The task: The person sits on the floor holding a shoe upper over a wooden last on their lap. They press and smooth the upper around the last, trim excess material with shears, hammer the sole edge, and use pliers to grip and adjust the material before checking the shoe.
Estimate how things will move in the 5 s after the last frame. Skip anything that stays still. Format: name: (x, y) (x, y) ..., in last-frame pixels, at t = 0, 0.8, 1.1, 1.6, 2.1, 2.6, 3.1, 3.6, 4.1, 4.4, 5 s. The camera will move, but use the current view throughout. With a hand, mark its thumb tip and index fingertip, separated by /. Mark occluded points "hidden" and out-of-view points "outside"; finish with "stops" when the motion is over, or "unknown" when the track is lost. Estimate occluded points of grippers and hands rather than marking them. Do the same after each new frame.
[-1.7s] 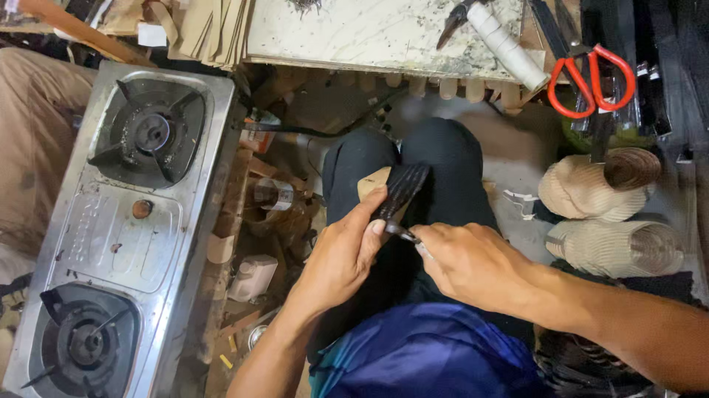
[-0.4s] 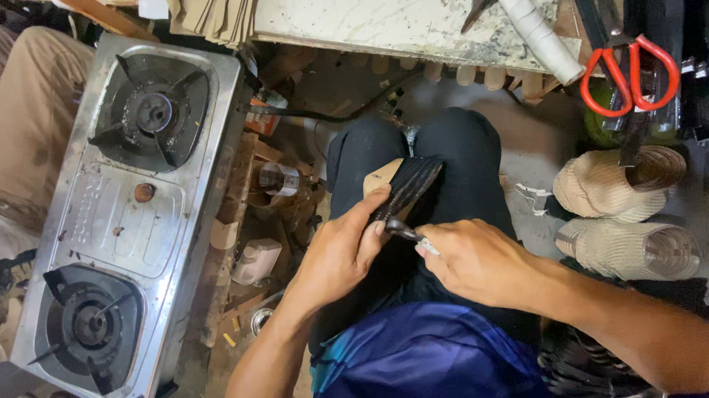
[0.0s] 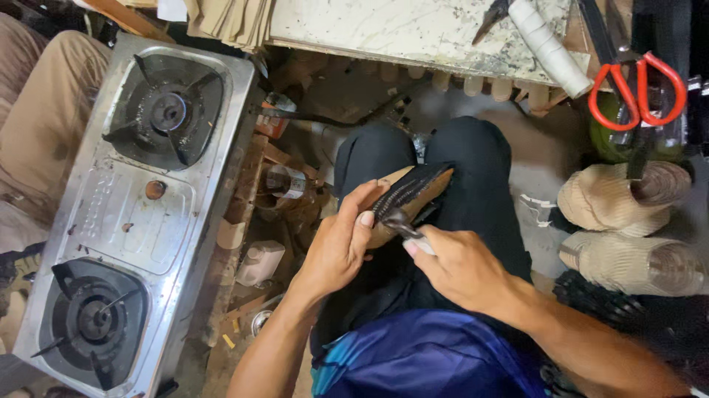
black knit shoe on wooden last: (404, 199) (412, 220) (425, 217) (424, 220) (429, 215) (430, 215) (434, 220) (439, 219) (412, 186) (388, 188) (396, 220)
pliers with white-wrapped handles: (412, 237) (410, 283) (410, 283) (410, 283) (410, 283) (410, 283) (410, 283) (410, 283) (406, 286) (416, 290) (416, 290)
hammer with white-wrapped handle: (543, 42) (543, 42) (544, 32) (510, 217) (644, 174) (543, 178) (483, 184) (536, 50) (542, 65) stops
left hand: (372, 213)/(376, 181) (403, 169)/(394, 164) (434, 149)/(437, 148) (440, 150)/(446, 151) (407, 129)/(447, 153) (402, 128)/(450, 146) (397, 124)/(447, 125) (435, 145)/(455, 139) (381, 144)/(390, 117) (287, 123)/(316, 89) (361, 161)/(405, 165)
right hand: (407, 251)/(411, 241) (537, 76)/(558, 45) (550, 55)/(562, 29) (505, 242)/(519, 217) (572, 231)/(574, 178) (495, 190)/(496, 198) (481, 209)/(492, 189) (537, 87)/(553, 48) (431, 313)/(431, 286) (494, 250)/(455, 220) (417, 298)/(440, 213)

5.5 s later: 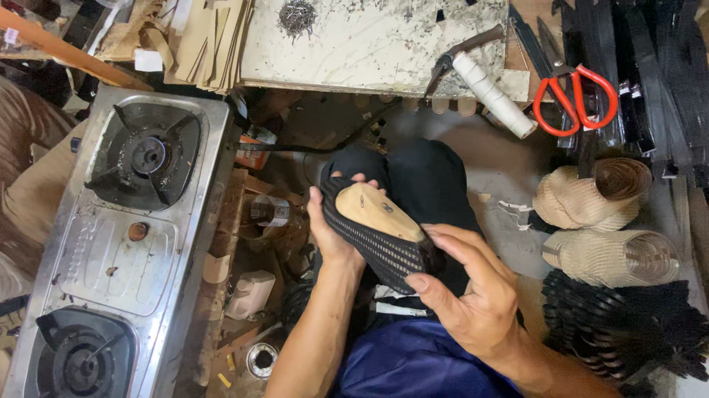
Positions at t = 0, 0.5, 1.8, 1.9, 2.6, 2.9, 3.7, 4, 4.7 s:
black knit shoe on wooden last: (379, 230) (373, 224) (392, 186) (392, 186) (393, 172) (392, 158) (364, 179) (398, 151) (391, 203)
pliers with white-wrapped handles: (397, 302) (397, 302) (402, 280) (403, 279) (433, 247) (421, 240) (411, 261) (419, 259) (421, 275)
left hand: (310, 190)/(342, 175) (288, 192)/(310, 165) unknown
right hand: (414, 274)/(434, 232) (434, 252)/(437, 225) (387, 300)/(380, 265) (397, 292)/(389, 259) (419, 261)/(417, 224) (413, 246)/(404, 228) (404, 265)/(398, 262) (413, 264)/(404, 248) (422, 272)/(393, 258)

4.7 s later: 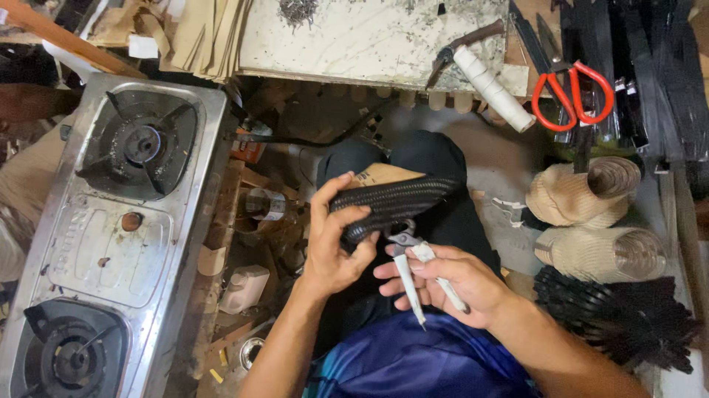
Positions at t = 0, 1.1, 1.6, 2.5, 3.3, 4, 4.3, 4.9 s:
black knit shoe on wooden last: (390, 197) (405, 189) (390, 185) (409, 177) (417, 175) (421, 180) (421, 174) (417, 170)
pliers with white-wrapped handles: (419, 269) (382, 80) (384, 107) (408, 229) (413, 234) (437, 223) (437, 212) (428, 199)
left hand: (373, 231)/(363, 208) (361, 214)/(368, 190) (366, 211)/(367, 187) (372, 219)/(376, 194) (389, 204)/(390, 175) (391, 214)/(395, 179) (397, 201)/(397, 167) (389, 194)/(391, 155)
right hand: (421, 265)/(391, 251) (388, 94)/(396, 86) (386, 125)/(388, 105) (406, 238)/(402, 215) (410, 240)/(408, 231) (438, 236)/(433, 206) (441, 228)/(441, 201) (434, 209)/(443, 205)

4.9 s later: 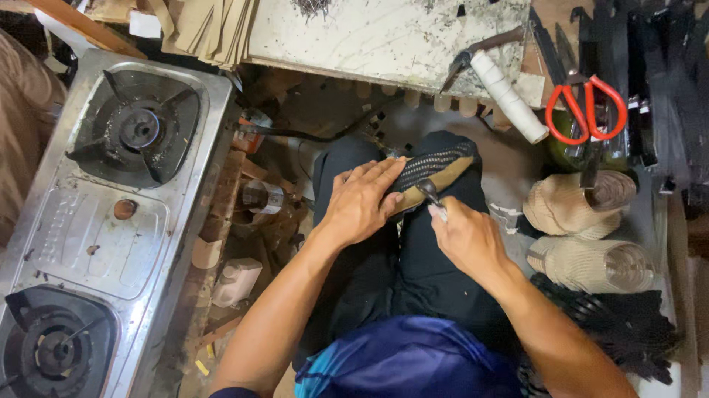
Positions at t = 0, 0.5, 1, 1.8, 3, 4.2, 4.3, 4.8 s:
black knit shoe on wooden last: (424, 175) (406, 176) (409, 177) (412, 143) (397, 174) (403, 177) (410, 180) (417, 185)
pliers with white-wrapped handles: (435, 206) (440, 209) (445, 190) (491, 203) (377, 237) (443, 233) (435, 239) (425, 243)
left hand: (396, 198)/(401, 159) (356, 204)/(358, 178) (356, 207)/(360, 177) (373, 166)/(357, 130) (356, 210)/(356, 179) (382, 211)/(379, 176) (388, 215)/(385, 180) (393, 227)/(394, 192)
right hand: (441, 217)/(450, 213) (430, 217)/(436, 212) (448, 202)/(452, 204) (486, 194)/(473, 188) (368, 247)/(370, 256) (440, 232)/(429, 228) (434, 246)/(423, 232) (426, 257)/(420, 224)

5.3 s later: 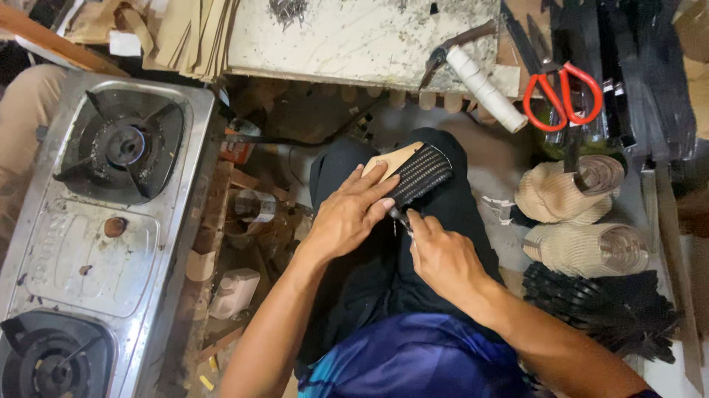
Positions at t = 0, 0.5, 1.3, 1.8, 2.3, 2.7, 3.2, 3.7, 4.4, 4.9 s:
black knit shoe on wooden last: (405, 175) (406, 173) (408, 176) (419, 178) (414, 177) (414, 175) (410, 172) (386, 171) (415, 159) (412, 239)
pliers with white-wrapped handles: (405, 224) (410, 222) (436, 215) (441, 219) (452, 210) (456, 207) (436, 199) (436, 209) (457, 291) (467, 298)
left hand: (385, 205)/(391, 180) (392, 197)/(398, 170) (391, 202)/(398, 172) (404, 200)/(408, 168) (401, 199)/(405, 170) (403, 191)/(408, 162) (394, 194)/(401, 159) (371, 209)/(373, 163) (418, 186)/(425, 122) (419, 240)/(403, 157)
right hand: (417, 240)/(414, 211) (416, 237)/(412, 215) (434, 225)/(430, 199) (440, 222)/(429, 214) (447, 219)/(443, 195) (449, 220)/(448, 199) (437, 208)/(448, 205) (417, 212)/(423, 205) (453, 297)/(453, 277) (419, 226)/(427, 182)

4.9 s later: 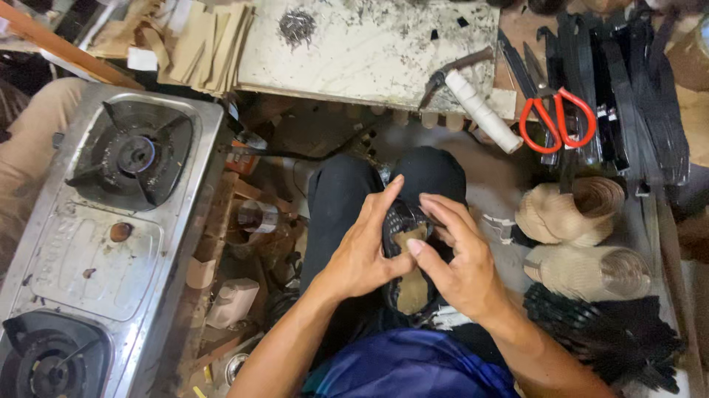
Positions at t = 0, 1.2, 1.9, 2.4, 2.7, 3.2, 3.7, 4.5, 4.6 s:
black knit shoe on wooden last: (408, 256) (396, 281) (404, 284) (405, 284) (406, 282) (391, 293) (394, 304) (389, 299) (388, 300)
left hand: (415, 257)/(401, 176) (386, 243)/(388, 218) (394, 248)/(397, 221) (400, 249)/(401, 216) (397, 243)/(398, 210) (387, 226)/(403, 196) (389, 241)/(400, 205) (382, 235)/(398, 205) (381, 236)/(398, 207)
right hand: (415, 243)/(424, 201) (403, 254)/(394, 220) (410, 247)/(405, 221) (416, 248)/(411, 219) (412, 240)/(410, 212) (427, 220)/(410, 213) (420, 243)/(404, 223) (418, 242)/(408, 214) (418, 243)/(407, 216)

